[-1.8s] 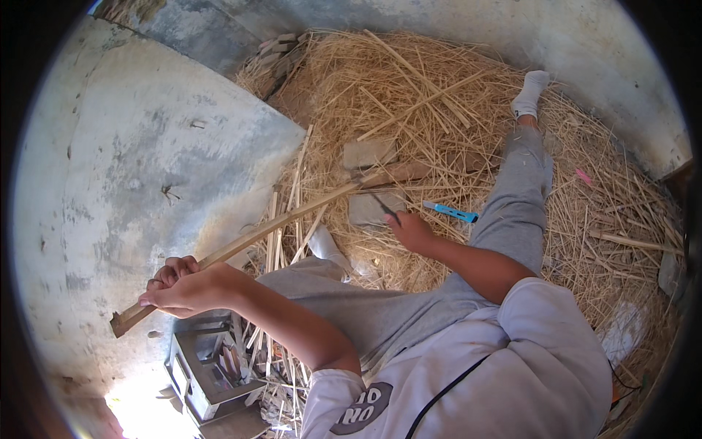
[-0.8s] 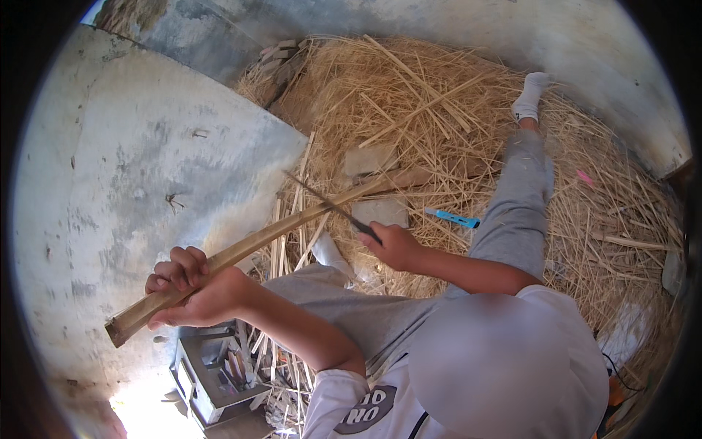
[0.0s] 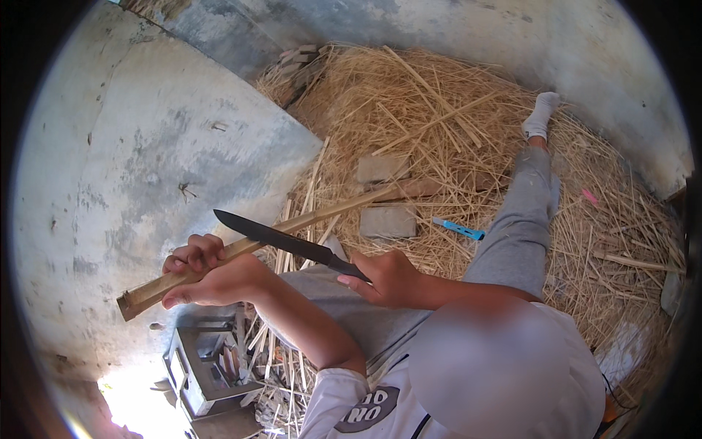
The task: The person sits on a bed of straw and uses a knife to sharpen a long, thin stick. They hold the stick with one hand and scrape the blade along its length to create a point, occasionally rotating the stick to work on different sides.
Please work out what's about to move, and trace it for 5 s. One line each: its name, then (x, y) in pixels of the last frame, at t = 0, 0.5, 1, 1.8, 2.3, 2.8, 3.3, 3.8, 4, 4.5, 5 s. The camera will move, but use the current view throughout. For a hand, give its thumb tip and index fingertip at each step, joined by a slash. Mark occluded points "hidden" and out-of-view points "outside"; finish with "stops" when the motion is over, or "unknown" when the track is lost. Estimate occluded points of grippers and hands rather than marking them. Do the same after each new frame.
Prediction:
long bamboo stick: (280, 229) (270, 232) (267, 235) (275, 228) (270, 230) (262, 240) (260, 242) (264, 243) (267, 248) (265, 248) (254, 247)
large black knife: (291, 244) (345, 211) (378, 204) (391, 209) (371, 202) (408, 205) (347, 215) (409, 208) (347, 216) (410, 209) (372, 243)
left hand: (159, 315)/(183, 265) (162, 316)/(187, 261) (161, 313)/(187, 262) (156, 306)/(185, 260) (156, 306)/(183, 260) (158, 312)/(181, 272) (156, 299)/(185, 272) (152, 299)/(193, 278) (153, 298)/(193, 276) (160, 305)/(185, 265) (156, 289)/(186, 256)
right hand: (348, 280)/(363, 268) (369, 243)/(384, 250) (388, 227)/(400, 238) (398, 228)/(407, 236) (389, 229)/(400, 234) (418, 228)/(428, 241) (379, 243)/(389, 239) (409, 228)/(418, 237) (376, 244)/(387, 243) (414, 234)/(424, 246) (374, 256)/(382, 253)

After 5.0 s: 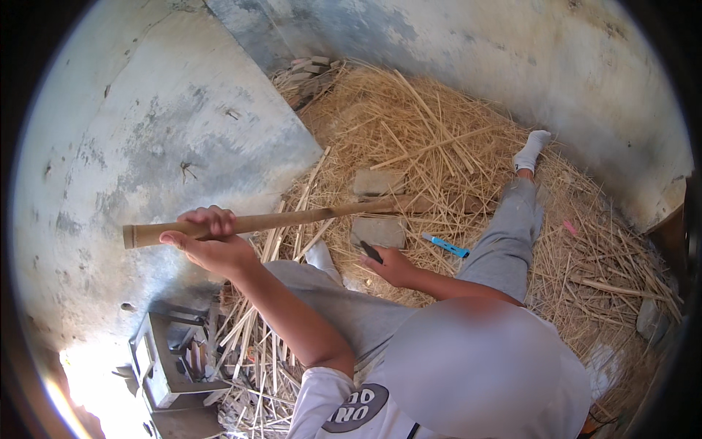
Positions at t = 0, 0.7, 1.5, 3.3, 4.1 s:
long bamboo stick: (269, 222) (262, 241) (271, 259) (278, 262) (288, 253)
large black knife: (365, 247) (404, 225) (410, 226) (477, 155) (360, 238)
left hand: (158, 245)/(197, 219) (162, 270)/(188, 243) (173, 330)/(197, 282) (191, 345)/(209, 290) (202, 336)/(224, 270)
right hand: (367, 258)/(373, 258) (411, 250)/(417, 258) (413, 243)/(419, 252) (408, 226)/(401, 237) (380, 264)/(386, 273)

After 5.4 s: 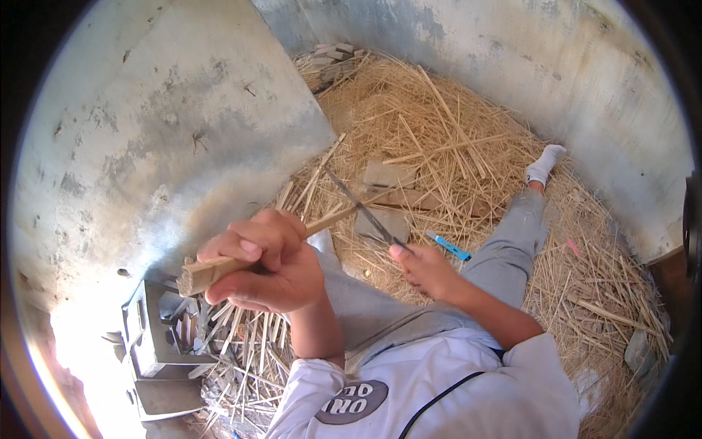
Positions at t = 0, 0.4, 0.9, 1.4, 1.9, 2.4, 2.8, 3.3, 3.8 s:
long bamboo stick: (310, 228) (304, 226) (309, 232) (299, 224) (252, 231) (263, 228) (280, 227) (305, 212) (279, 240)
large black knife: (371, 217) (378, 215) (388, 212) (355, 192) (324, 221) (339, 222) (351, 222) (363, 207) (384, 207)
left hand: (212, 315)/(248, 247) (207, 310)/(241, 242) (209, 311)/(245, 244) (272, 184)/(231, 157) (284, 183)/(290, 185) (305, 180)/(304, 188) (327, 193)/(321, 191) (260, 168)/(277, 140) (178, 290)/(213, 242)
right hand: (396, 252)/(397, 270) (436, 249)/(424, 256) (426, 239)/(428, 253) (425, 263)/(429, 299) (405, 288)/(421, 321) (416, 294)/(418, 327) (420, 306)/(420, 333) (412, 284)/(415, 305) (404, 262)/(404, 289)

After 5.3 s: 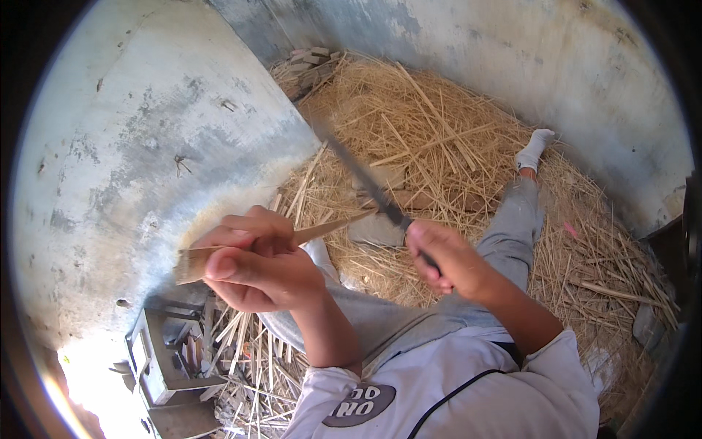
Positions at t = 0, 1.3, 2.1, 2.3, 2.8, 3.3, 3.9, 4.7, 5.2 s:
long bamboo stick: (302, 236) (296, 245) (299, 229) (297, 232) (299, 231) (307, 233) (290, 240) (296, 251) (285, 297)
large black knife: (378, 195) (504, 115) (344, 228) (344, 215) (355, 220) (378, 227) (371, 240) (350, 220) (401, 224)
left hand: (210, 274)/(239, 231) (201, 301)/(232, 252) (205, 269)/(249, 234) (201, 284)/(240, 235) (229, 270)/(258, 212) (226, 304)/(261, 237) (184, 320)/(207, 265) (184, 362)/(201, 311) (159, 402)/(150, 379)
right hand: (420, 227)/(417, 252) (478, 180)/(453, 187) (365, 258)/(375, 268) (377, 231)/(392, 252) (374, 233)/(378, 258) (374, 239)/(379, 242) (379, 235)/(387, 248) (364, 242)/(372, 251) (399, 234)/(408, 242)

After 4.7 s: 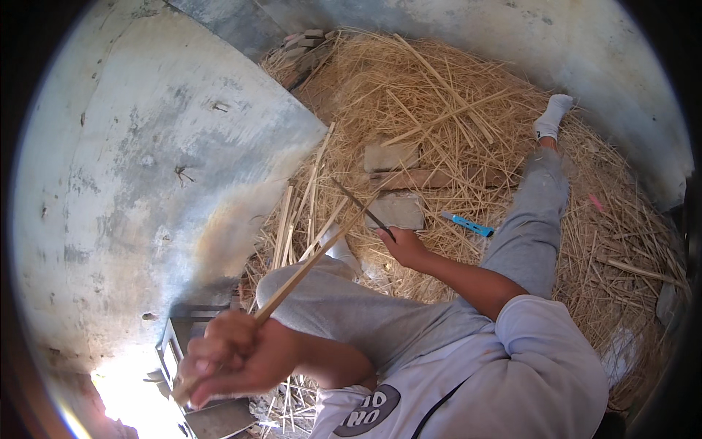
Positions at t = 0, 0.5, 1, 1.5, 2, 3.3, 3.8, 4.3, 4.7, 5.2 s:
long bamboo stick: (296, 277) (296, 316) (301, 302) (287, 331) (303, 252) (325, 221) (321, 227) (324, 225) (326, 224) (315, 221)
large black knife: (364, 210) (419, 207) (422, 194) (465, 186) (564, 69) (582, 166) (593, 142) (574, 132) (407, 121) (391, 208)
left hand: (199, 404)/(205, 356) (186, 432)/(174, 415) (189, 434)/(191, 407) outside/(214, 436) (206, 320)/(257, 268) (209, 292)/(273, 249) (214, 295)/(277, 249) (219, 288)/(291, 241) (220, 297)/(290, 250) (207, 293)/(270, 252)
right hand: (381, 231)/(390, 239) (418, 217)/(428, 225) (431, 207)/(438, 225) (471, 185)/(486, 188) (575, 154)/(528, 179) (517, 193)/(488, 203) (549, 195)/(510, 202) (539, 199)/(497, 210) (449, 182)/(448, 215) (408, 210)/(417, 232)

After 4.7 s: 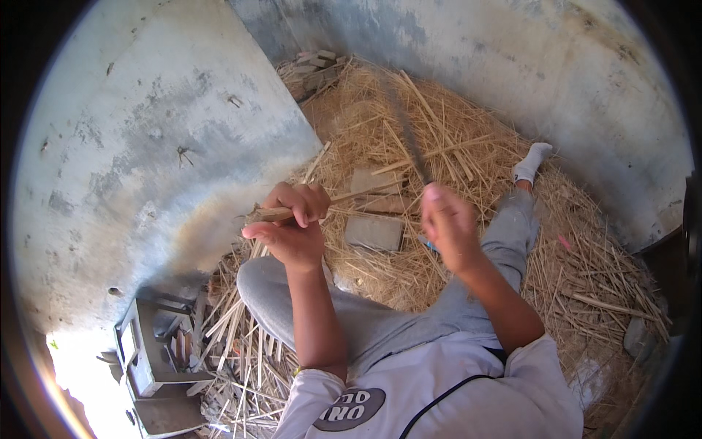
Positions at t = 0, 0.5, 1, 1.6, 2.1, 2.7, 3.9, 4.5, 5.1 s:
large black knife: (409, 137) (381, 210) (380, 201) (382, 201) (381, 198) (379, 192) (388, 190) (450, 255) (487, 142)
thin bamboo sliver: (508, 266) (508, 266) (508, 266) (508, 266) (508, 266) (508, 266) (508, 266) (468, 301) (498, 211)
left hand: (230, 241)/(298, 219) (210, 243)/(276, 221) (226, 252)/(294, 225) (225, 245)/(292, 215) (219, 240)/(282, 218) (231, 251)/(293, 218) (234, 243)/(291, 200) (221, 251)/(278, 215) (226, 250)/(285, 212)
right hand: (435, 189)/(430, 220) (396, 212)/(400, 235) (387, 230)/(397, 240) (391, 226)/(399, 247) (390, 226)/(396, 253) (400, 216)/(402, 236) (411, 204)/(421, 238) (468, 282)/(475, 278) (501, 217)/(514, 227)

